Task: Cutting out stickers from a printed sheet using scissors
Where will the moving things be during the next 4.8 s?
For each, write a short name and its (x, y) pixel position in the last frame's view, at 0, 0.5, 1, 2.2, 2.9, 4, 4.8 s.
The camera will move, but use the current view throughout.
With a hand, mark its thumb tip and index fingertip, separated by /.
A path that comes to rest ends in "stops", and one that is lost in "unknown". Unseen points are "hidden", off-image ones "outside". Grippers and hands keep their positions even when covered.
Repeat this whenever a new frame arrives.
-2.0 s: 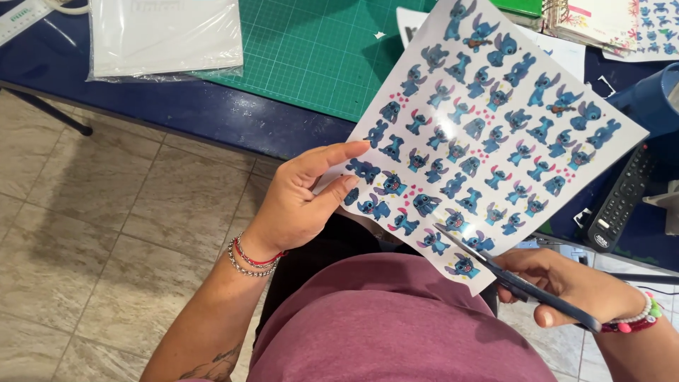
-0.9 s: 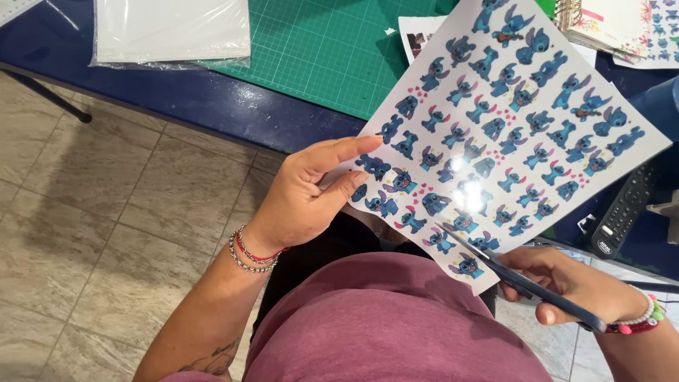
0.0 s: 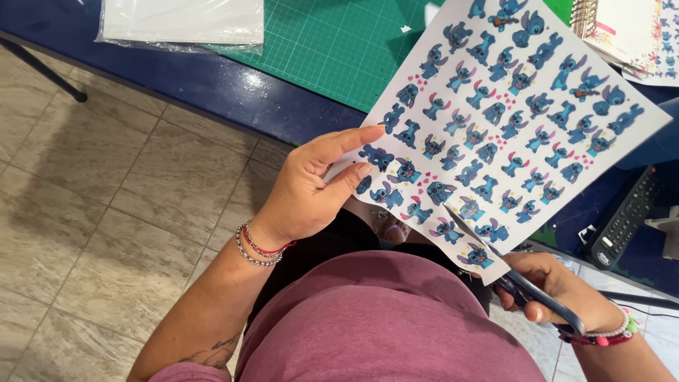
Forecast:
Stitch sticker sheet: (501, 125) (504, 113) (506, 115) (499, 140) (502, 140) (496, 119) (500, 134)
dark-handled scissors: (509, 274) (512, 270) (515, 274) (497, 280) (496, 274) (501, 261) (500, 262)
left hand: (368, 169)/(379, 133) (368, 169)/(373, 130) (365, 170)/(372, 132) (357, 174)/(374, 140) (363, 177)/(377, 144) (374, 185)/(381, 137) (379, 192)/(387, 148)
right hand: (533, 312)/(503, 300) (528, 309)/(474, 270) (529, 311)/(476, 274) (518, 328)/(511, 314) (516, 325)/(501, 290) (504, 299)/(487, 250) (508, 302)/(486, 237)

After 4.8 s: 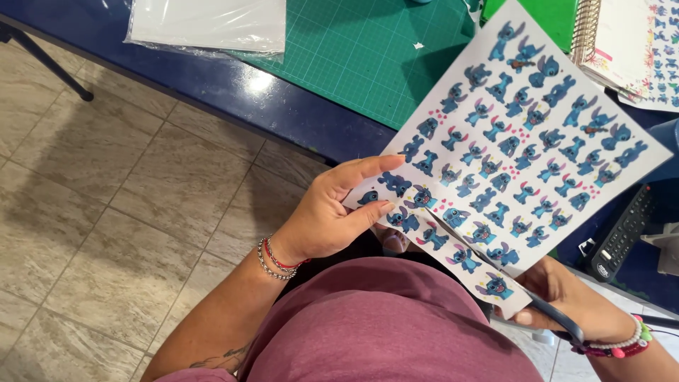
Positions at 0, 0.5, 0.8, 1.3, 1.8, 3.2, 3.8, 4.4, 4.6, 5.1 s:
Stitch sticker sheet: (509, 154) (510, 164) (511, 165) (510, 166) (498, 152) (512, 181) (518, 188) (505, 199) (500, 197) (505, 204)
dark-handled scissors: (503, 278) (499, 283) (498, 284) (497, 284) (495, 278) (487, 279) (490, 284) (485, 290) (482, 290) (479, 293)
left hand: (389, 205)/(398, 162) (393, 209)/(406, 167) (393, 210)/(405, 168) (393, 211)/(404, 170) (391, 210)/(401, 162) (395, 229)/(413, 175) (398, 233)/(416, 178) (404, 248)/(432, 192) (405, 249)/(433, 191) (407, 253)/(437, 195)
right hand: (510, 319)/(488, 253) (499, 320)/(486, 253) (500, 321)/(487, 257) (496, 320)/(476, 282) (509, 319)/(501, 256) (514, 324)/(470, 281) (529, 325)/(478, 285) (536, 335)/(480, 289) (527, 335)/(470, 288) (526, 340)/(467, 296)

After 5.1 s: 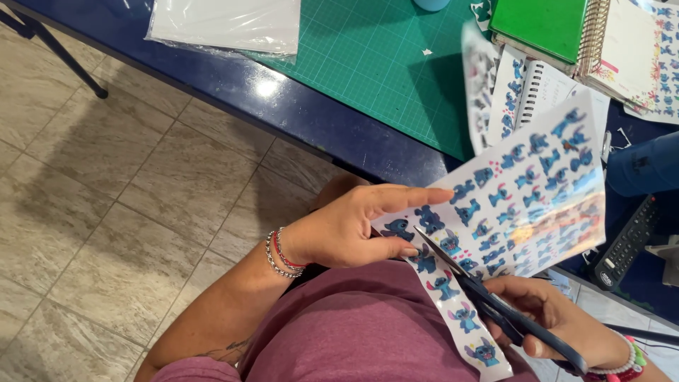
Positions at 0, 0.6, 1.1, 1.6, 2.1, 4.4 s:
Stitch sticker sheet: (511, 204) (513, 205) (507, 197) (518, 190) (502, 184) (470, 8)
dark-handled scissors: (483, 295) (483, 293) (483, 291) (486, 292) (486, 292) (457, 244)
left hand: (414, 251)/(445, 194) (414, 252)/(446, 195) (417, 247)/(443, 190) (417, 252)/(442, 192) (412, 241)/(436, 186) (387, 53)/(387, 25)
right hand: (529, 342)/(471, 299) (532, 337)/(473, 300) (526, 338)/(468, 299) (527, 344)/(475, 301) (526, 345)/(477, 306) (455, 257)/(455, 242)

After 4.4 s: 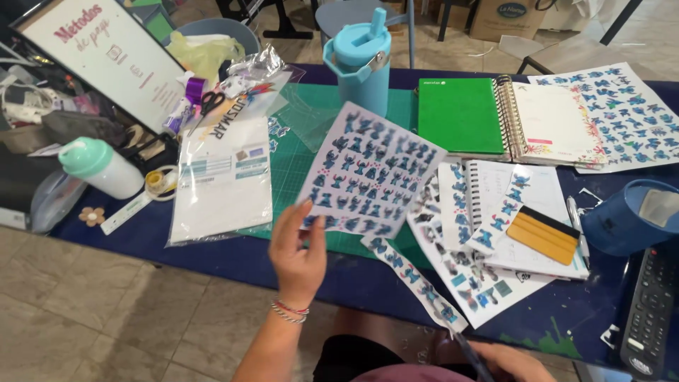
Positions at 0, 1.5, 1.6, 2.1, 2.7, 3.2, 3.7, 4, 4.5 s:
Stitch sticker sheet: (368, 175) (398, 285) (398, 285) (391, 289) (409, 298) (419, 308) (428, 312) (430, 314) (439, 325)
dark-handled scissors: (470, 352) outside outside outside outside outside outside outside outside
left hand: (319, 222)/(311, 207) (322, 330)/(288, 281) (322, 330)/(288, 281) (324, 339)/(289, 286) (337, 342)/(304, 291) (348, 349)/(317, 296) (358, 350)/(329, 299) (359, 354)/(332, 301) (366, 356)/(342, 305)
right hand: (472, 369)/(468, 349) outside outside outside outside outside outside outside outside

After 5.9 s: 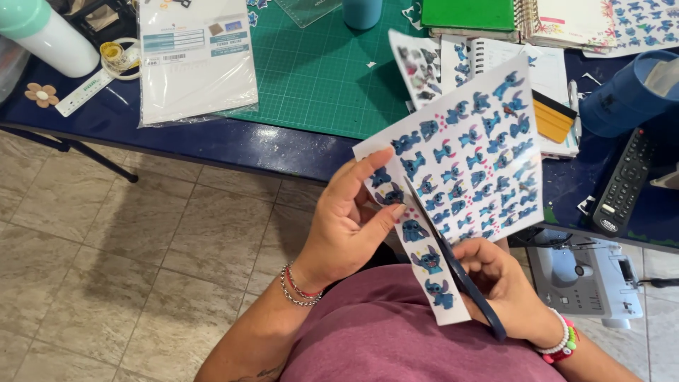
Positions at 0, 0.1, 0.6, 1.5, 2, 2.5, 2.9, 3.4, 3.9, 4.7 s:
Stitch sticker sheet: (465, 170) (463, 170) (459, 174) (485, 84) (484, 39) outside outside (461, 87) (462, 89) (459, 104)
dark-handled scissors: (454, 263) (454, 263) (457, 265) (456, 196) (450, 133) (506, 153) (469, 232) (491, 275) (490, 278) (487, 280)
Stitch sticker strip: (424, 249) (425, 249) (428, 252) (437, 207) (438, 160) (442, 196) (442, 196) hidden hidden hidden
left hand: (399, 208)/(386, 152) (402, 209)/(389, 153) (412, 219)/(384, 148) (392, 128)/(435, 86) (404, 85)/(435, 39) (386, 18)/outside (331, 30)/outside (374, 111)/(363, 54) (374, 113)/(366, 53) (374, 121)/(359, 63)
right hand: (447, 297)/(450, 263) (448, 295)/(452, 264) (447, 292)/(448, 259) (455, 211)/(461, 183) (452, 162)/(460, 134) (491, 183)/(512, 144) (471, 268)/(459, 225) (509, 328)/(460, 260) (510, 337)/(459, 262) (502, 333)/(471, 278)

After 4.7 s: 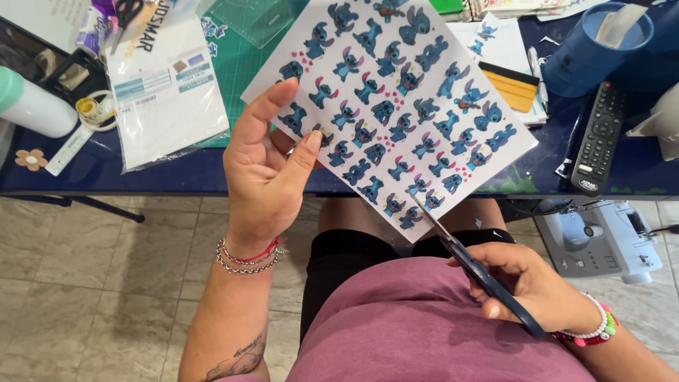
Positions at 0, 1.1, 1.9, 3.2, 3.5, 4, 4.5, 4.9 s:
Stitch sticker sheet: (390, 106) (405, 125) (420, 129) (431, 140) (434, 139) (435, 144) (426, 145) (441, 157)
dark-handled scissors: (467, 262) (468, 266) (464, 264) (472, 259) (472, 257) (471, 251) (472, 249) (467, 240)
left hand: (316, 136)/(289, 87) (331, 148)/(312, 99) (350, 162)/(331, 117) (375, 185)/(354, 121) (377, 186)/(350, 122) (380, 191)/(356, 129) (380, 192)/(355, 131) (385, 195)/(365, 137)
right hand: (484, 311)/(453, 263) (489, 319)/(456, 273) (485, 320)/(451, 270) (484, 312)/(468, 261) (478, 309)/(472, 263) (480, 303)/(474, 258) (473, 296)/(469, 240) (467, 280)/(468, 243)

